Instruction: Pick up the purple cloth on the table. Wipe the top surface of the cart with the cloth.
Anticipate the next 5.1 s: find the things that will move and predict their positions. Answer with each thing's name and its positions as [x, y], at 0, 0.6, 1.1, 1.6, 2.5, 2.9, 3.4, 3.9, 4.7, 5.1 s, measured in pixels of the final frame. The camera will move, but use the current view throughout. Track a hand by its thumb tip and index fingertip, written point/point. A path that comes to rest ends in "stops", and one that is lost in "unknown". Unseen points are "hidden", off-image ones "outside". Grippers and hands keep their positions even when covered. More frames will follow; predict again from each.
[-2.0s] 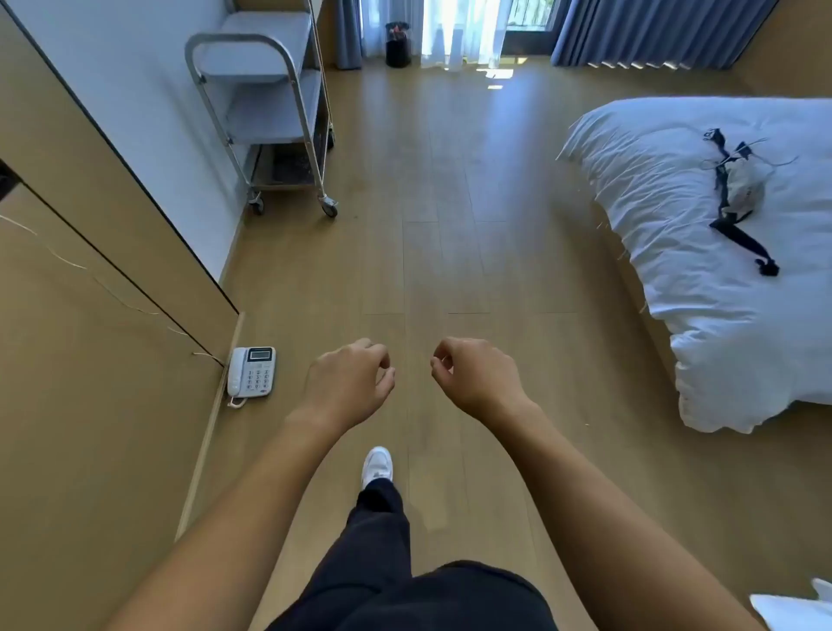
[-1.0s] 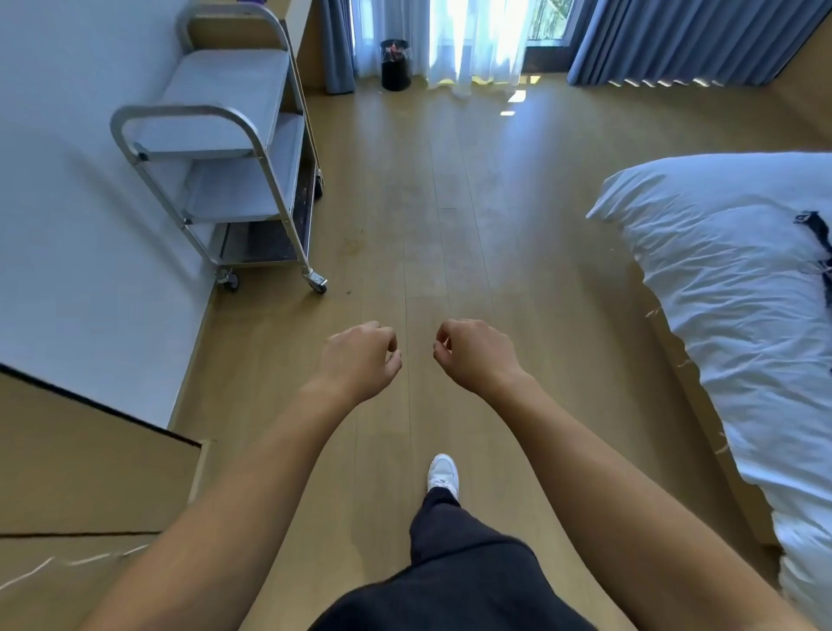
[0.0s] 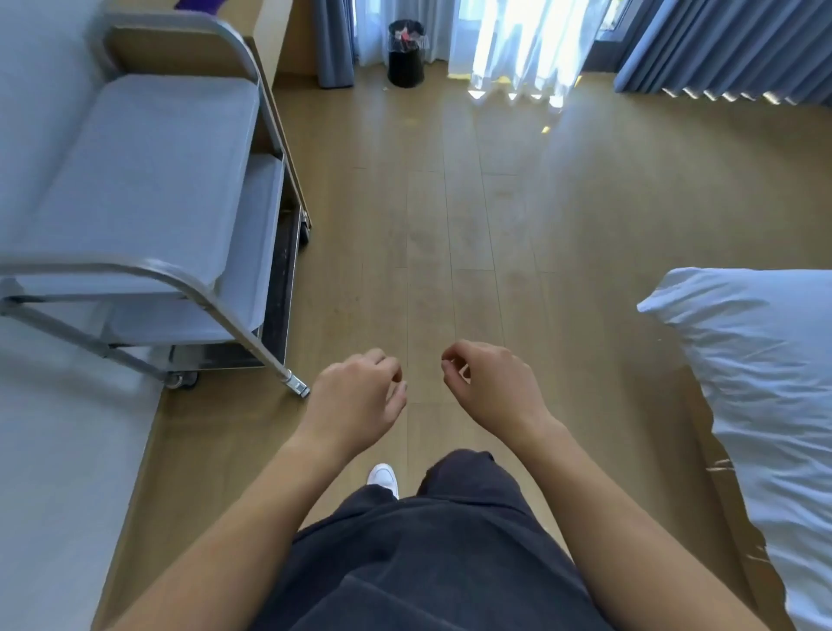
purple cloth: [199, 4] [199, 4] [199, 4] [199, 4] [199, 4] [207, 2] outside outside [257, 60] [221, 104]
left hand: [404, 381]/[393, 382] [428, 122]/[419, 129] [381, 20]/[376, 30] outside outside outside outside outside [286, 71]/[285, 81] [243, 110]/[240, 121]
right hand: [446, 363]/[445, 363] [454, 123]/[452, 129] [403, 18]/[402, 26] outside outside outside outside outside [264, 39]/[234, 45] [227, 84]/[196, 90]

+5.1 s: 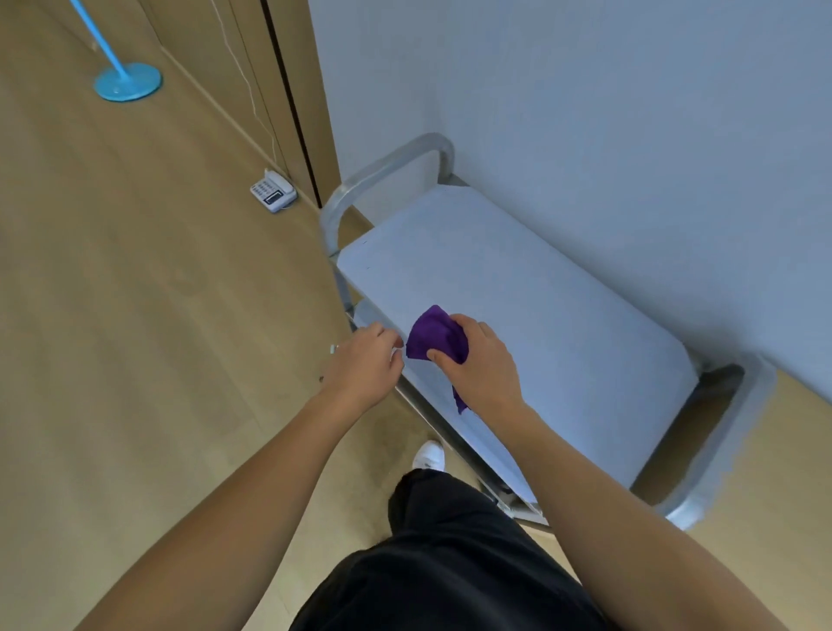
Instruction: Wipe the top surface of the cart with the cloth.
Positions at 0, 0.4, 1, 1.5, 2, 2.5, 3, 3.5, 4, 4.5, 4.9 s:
purple cloth: [439, 341] [432, 276] [408, 263] [394, 263] [393, 263] [424, 250] [449, 240] [447, 207] [466, 216] [408, 245] [352, 291]
left hand: [398, 346]/[399, 341] [390, 269]/[390, 268] [380, 256]/[387, 252] [371, 249]/[386, 238] [369, 254]/[381, 246] [367, 256]/[386, 239] [400, 248]/[413, 236] [410, 239]/[420, 226] [404, 233]/[420, 225] [388, 222]/[401, 213] [380, 241]/[391, 236]
right hand: [433, 347]/[453, 314] [426, 273]/[446, 255] [402, 260]/[430, 253] [371, 278]/[391, 251] [372, 266]/[394, 263] [407, 260]/[436, 239] [433, 247]/[458, 229] [444, 225]/[456, 200] [464, 233]/[475, 209] [396, 255]/[406, 234] [358, 278]/[358, 261]

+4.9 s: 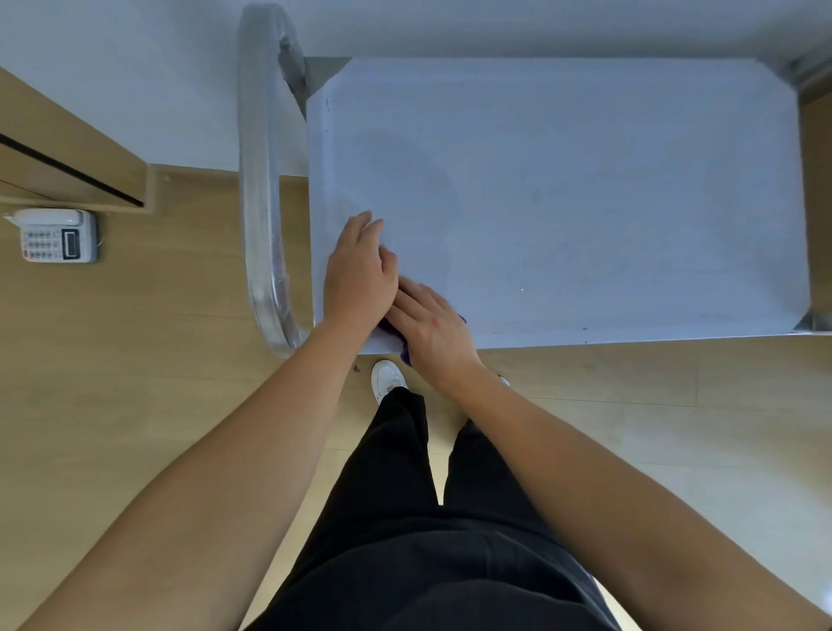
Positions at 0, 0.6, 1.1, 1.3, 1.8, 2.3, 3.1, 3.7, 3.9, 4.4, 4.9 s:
purple cloth: [403, 332] [485, 254] [476, 235] [537, 201] [494, 151] [428, 121] [413, 73] [359, 104] [491, 89] [420, 157] [376, 217]
left hand: [380, 245]/[377, 220] [452, 286]/[442, 253] [447, 287]/[439, 252] [434, 266]/[429, 234] [422, 231]/[415, 200] [420, 225]/[412, 192] [421, 218]/[413, 193] [417, 215]/[412, 192] [422, 213]/[417, 187] [391, 218]/[402, 201] [355, 250]/[360, 227]
right hand: [409, 320]/[380, 297] [516, 279]/[502, 244] [490, 285]/[488, 227] [555, 244]/[559, 190] [511, 205]/[519, 141] [461, 170]/[446, 108] [431, 112]/[422, 59] [398, 125]/[369, 89] [509, 128]/[507, 78] [456, 186]/[436, 141] [414, 260]/[387, 208]

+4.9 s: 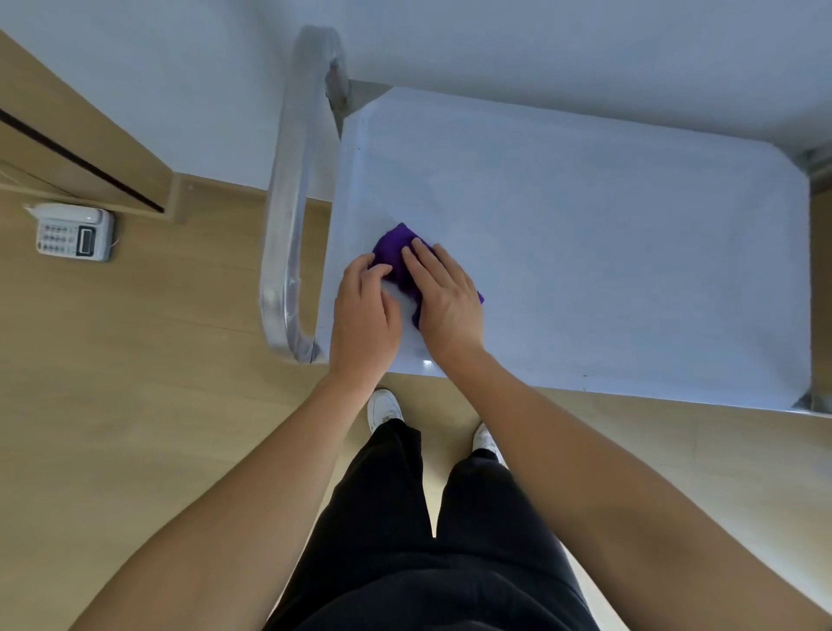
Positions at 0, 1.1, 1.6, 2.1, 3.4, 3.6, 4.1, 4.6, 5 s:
purple cloth: [402, 258] [763, 312] [791, 329] [691, 324] [626, 245] [766, 261] [789, 208] [772, 166] [736, 163]
left hand: [379, 290]/[387, 267] [631, 353]/[629, 329] [624, 354]/[632, 327] [525, 326]/[537, 298] [593, 310]/[602, 280] [633, 293]/[632, 268] [658, 278]/[657, 250] [652, 277]/[658, 247] [604, 267]/[606, 236]
right hand: [433, 303]/[413, 251] [756, 350]/[777, 313] [780, 366]/[808, 333] [680, 365]/[707, 329] [651, 279]/[647, 243] [760, 290]/[787, 262] [776, 252]/[822, 206] [757, 207]/[788, 163] [733, 208]/[757, 164]

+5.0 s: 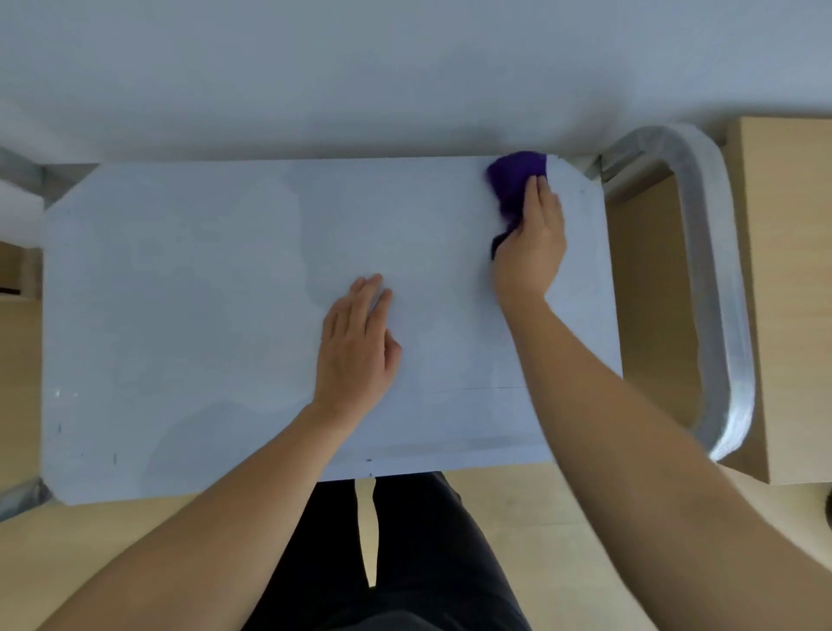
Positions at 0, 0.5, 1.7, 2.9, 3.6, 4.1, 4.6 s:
purple cloth: [516, 189] [444, 245] [241, 231] [141, 182] [167, 279] [339, 273] [550, 280]
left hand: [379, 335]/[381, 297] [298, 365]/[303, 328] [245, 328]/[252, 299] [89, 368]/[96, 338] [138, 396]/[149, 361] [236, 402]/[245, 368] [376, 388]/[391, 364]
right hand: [525, 238]/[538, 186] [455, 298]/[466, 245] [287, 265]/[261, 224] [174, 234]/[161, 177] [222, 302]/[182, 260] [376, 310]/[365, 262] [550, 328]/[570, 278]

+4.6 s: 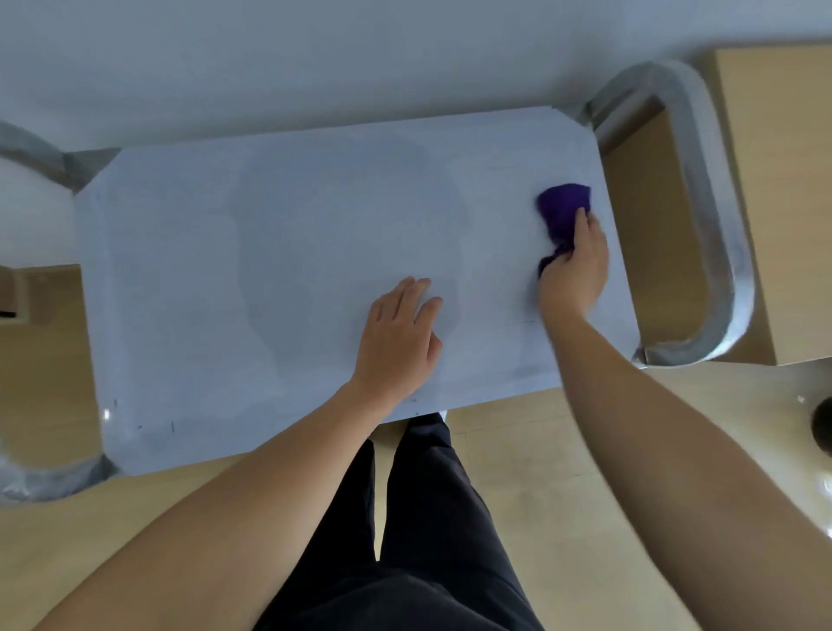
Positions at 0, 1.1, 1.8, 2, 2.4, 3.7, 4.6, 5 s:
purple cloth: [563, 217] [554, 246] [437, 323] [512, 302] [501, 239] [251, 345] [122, 174] [103, 254]
left hand: [421, 330]/[429, 309] [470, 316]/[475, 294] [414, 378]/[420, 350] [380, 379]/[395, 351] [372, 349]/[381, 326] [187, 412]/[204, 378] [136, 388]/[149, 354] [129, 384]/[143, 352]
right hand: [568, 261]/[581, 214] [577, 280]/[570, 241] [450, 357]/[446, 326] [526, 337]/[528, 295] [519, 272]/[519, 234] [286, 375]/[272, 336] [171, 207]/[142, 160] [152, 264]/[118, 243]

